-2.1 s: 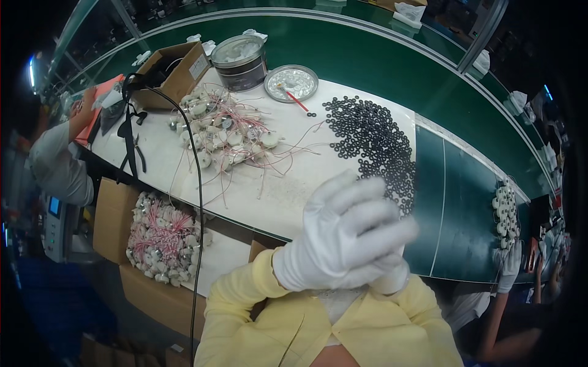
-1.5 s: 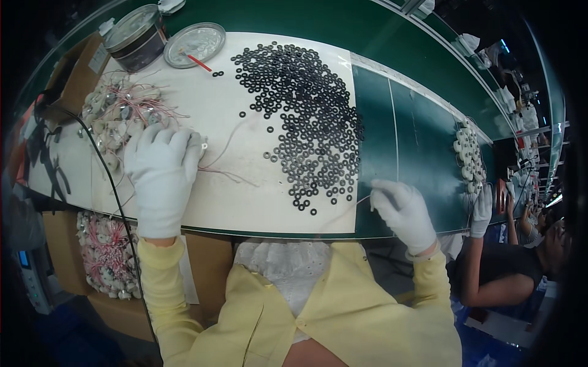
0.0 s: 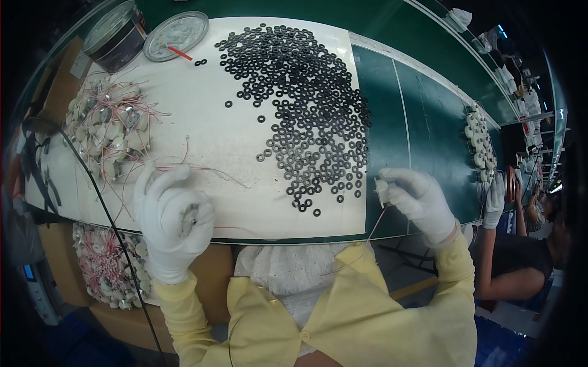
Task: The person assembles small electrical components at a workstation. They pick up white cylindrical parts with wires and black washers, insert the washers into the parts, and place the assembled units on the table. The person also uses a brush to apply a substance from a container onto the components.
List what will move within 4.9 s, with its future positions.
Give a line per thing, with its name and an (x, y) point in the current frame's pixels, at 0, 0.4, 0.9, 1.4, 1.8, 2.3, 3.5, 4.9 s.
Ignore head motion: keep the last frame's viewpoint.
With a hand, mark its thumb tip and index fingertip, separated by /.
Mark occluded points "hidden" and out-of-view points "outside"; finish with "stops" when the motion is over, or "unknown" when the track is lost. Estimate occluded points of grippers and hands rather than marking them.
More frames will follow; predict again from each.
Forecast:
white geared motor with wires: (382, 191) (370, 193) (365, 201) (373, 208) (399, 182) (432, 125) stops
white geared motor with wires: (188, 220) (182, 223) (183, 220) (181, 221) (170, 225) hidden (379, 186) (384, 201)
white geared motor with wires: hidden hidden hidden hidden hidden hidden (138, 173) (169, 178)
left hand: (200, 203)/(196, 201) (195, 208)/(191, 203) (197, 203)/(192, 199) (194, 202)/(190, 200) (185, 204)/(183, 200) (228, 329)/(215, 288) (150, 159)/(140, 151) (181, 182)/(163, 160)
right hand: (387, 195)/(379, 175) (373, 196)/(370, 175) (364, 208)/(369, 189) (376, 204)/(379, 197) (403, 176)/(407, 160) (446, 165)/(452, 136) (381, 197)/(377, 172) (382, 201)/(384, 183)

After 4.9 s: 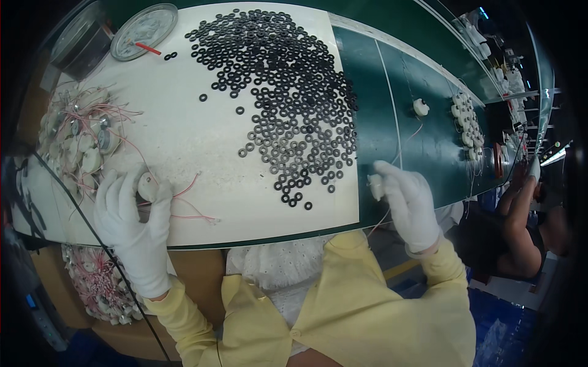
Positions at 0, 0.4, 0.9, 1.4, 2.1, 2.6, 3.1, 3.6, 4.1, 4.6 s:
white geared motor with wires: (376, 186) (396, 186) (434, 142) (431, 121) (425, 121) (431, 119) stops
white geared motor with wires: (149, 186) (148, 190) (149, 193) (106, 215) (102, 211) hidden hidden hidden (405, 215) (360, 199)
white geared motor with wires: hidden hidden hidden hidden hidden (218, 202) (162, 136) (177, 121) (94, 246) hidden
left hand: (161, 189)/(139, 168) (154, 191)/(134, 173) (149, 193)/(132, 172) (107, 210)/(76, 195) (103, 211)/(68, 194) (227, 173)/(194, 156) (298, 243)/(278, 234) (190, 126)/(172, 115) (59, 241)/(102, 158) (188, 186)/(183, 163)
right hand: (374, 186)/(375, 168) (388, 191)/(401, 167) (437, 151)/(433, 130) (442, 137)/(446, 106) (438, 125)/(435, 120) (444, 129)/(445, 106) (285, 255)/(237, 191) (277, 325)/(247, 315) (410, 186)/(388, 195) (354, 198)/(356, 182)

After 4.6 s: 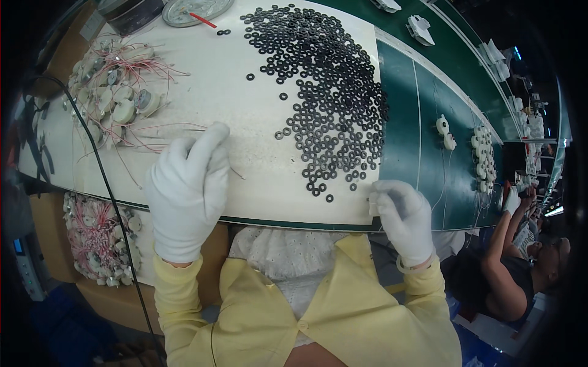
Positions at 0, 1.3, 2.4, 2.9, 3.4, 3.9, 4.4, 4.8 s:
white geared motor with wires: (376, 204) (388, 198) (445, 149) stops
white geared motor with wires: hidden hidden (361, 254) (404, 242) (400, 191) (406, 184) (398, 184) (390, 173)
white geared motor with wires: hidden hidden hidden hidden (205, 138) (217, 179) stops
left hand: (217, 156)/(219, 132) (222, 153)/(220, 131) (346, 262)/(353, 212) (168, 90)/(171, 61) (207, 129)/(209, 106) (233, 164)/(229, 143) (232, 163)/(228, 142) (225, 163)/(226, 141)
right hand: (370, 202)/(375, 187) (393, 184)/(396, 177) (323, 265)/(335, 234) (408, 183)/(393, 235) (379, 196)/(397, 167) (403, 189)/(403, 181) (396, 190)/(402, 167) (390, 184)/(390, 159)

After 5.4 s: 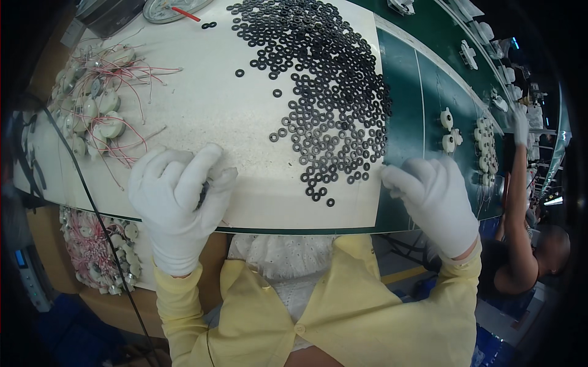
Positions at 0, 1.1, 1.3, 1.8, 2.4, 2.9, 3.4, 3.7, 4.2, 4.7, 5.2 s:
white geared motor with wires: (390, 179) (427, 148) (440, 132) (436, 130) (441, 132) stops
white geared motor with wires: (204, 191) (208, 197) (207, 198) (203, 196) (235, 229) (463, 266) (460, 196) (445, 208) (420, 200) (391, 192) (391, 187)
left hand: (220, 169)/(216, 149) (227, 180)/(220, 154) (227, 182)/(219, 154) (225, 181)/(216, 154) (242, 234)/(218, 168) (224, 204)/(243, 174) (120, 119)/(111, 103) (125, 123)/(118, 108) (160, 133)/(154, 111) (168, 135)/(157, 111) (170, 132)/(159, 112)
right hand: (406, 190)/(391, 175) (425, 149)/(428, 136) (440, 141)/(443, 128) (439, 125)/(440, 123) (320, 252)/(305, 246) (468, 287)/(472, 256) (456, 202)/(452, 156) (460, 180)/(436, 171) (392, 177)/(404, 175) (391, 195)/(390, 183) (391, 188)/(392, 172)

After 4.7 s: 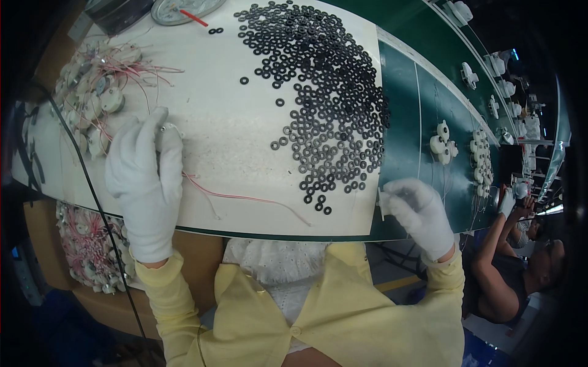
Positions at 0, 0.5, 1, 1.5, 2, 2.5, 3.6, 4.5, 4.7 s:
white geared motor with wires: (386, 202) (385, 197) (371, 195) (382, 198) (402, 197) (434, 156) stops
white geared motor with wires: (167, 136) (167, 135) (167, 137) (169, 144) (165, 146) (164, 148) (161, 147) (143, 155) (142, 184)
left hand: (170, 138)/(161, 114) (172, 136)/(164, 115) (175, 139)/(164, 115) (178, 145)/(164, 117) (167, 145)/(159, 118) (166, 146)/(158, 119) (161, 148)/(154, 123) (144, 154)/(129, 122) (142, 191)/(110, 148)
right hand: (386, 205)/(386, 193) (386, 197)/(387, 182) (366, 199)/(377, 183) (379, 196)/(385, 186) (399, 198)/(407, 187) (462, 153)/(465, 146) (467, 136)/(459, 140) (477, 149)/(475, 133) (467, 173)/(479, 127)

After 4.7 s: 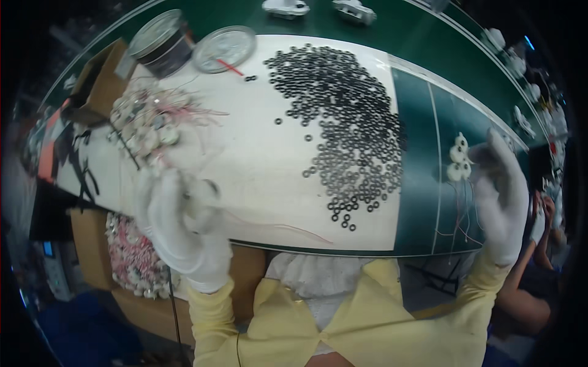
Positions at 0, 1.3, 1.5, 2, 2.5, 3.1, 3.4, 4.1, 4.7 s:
white geared motor with wires: (202, 197) (474, 176) (472, 178) (461, 174) (475, 170) (477, 173) (482, 204) (410, 205) (392, 227)
pile of white wired motors: (147, 124) (147, 124) (147, 124) (153, 126) (163, 128) (167, 130) (176, 133) (169, 149) (169, 149)
left hand: (201, 204)/(178, 168) (147, 88)/(129, 79) (123, 104)/(107, 96) (138, 104)/(142, 98) (148, 76)/(153, 73) (178, 70)/(189, 69) (199, 84)/(207, 85) (206, 76)/(196, 76) (242, 138)/(241, 132)
right hand: (477, 180)/(481, 134) (488, 201)/(454, 122) (483, 197)/(452, 123) (473, 192)/(445, 128) (494, 190)/(463, 123) (499, 172)/(463, 129) (502, 185)/(453, 173) (410, 214)/(414, 196) (394, 234)/(389, 217)

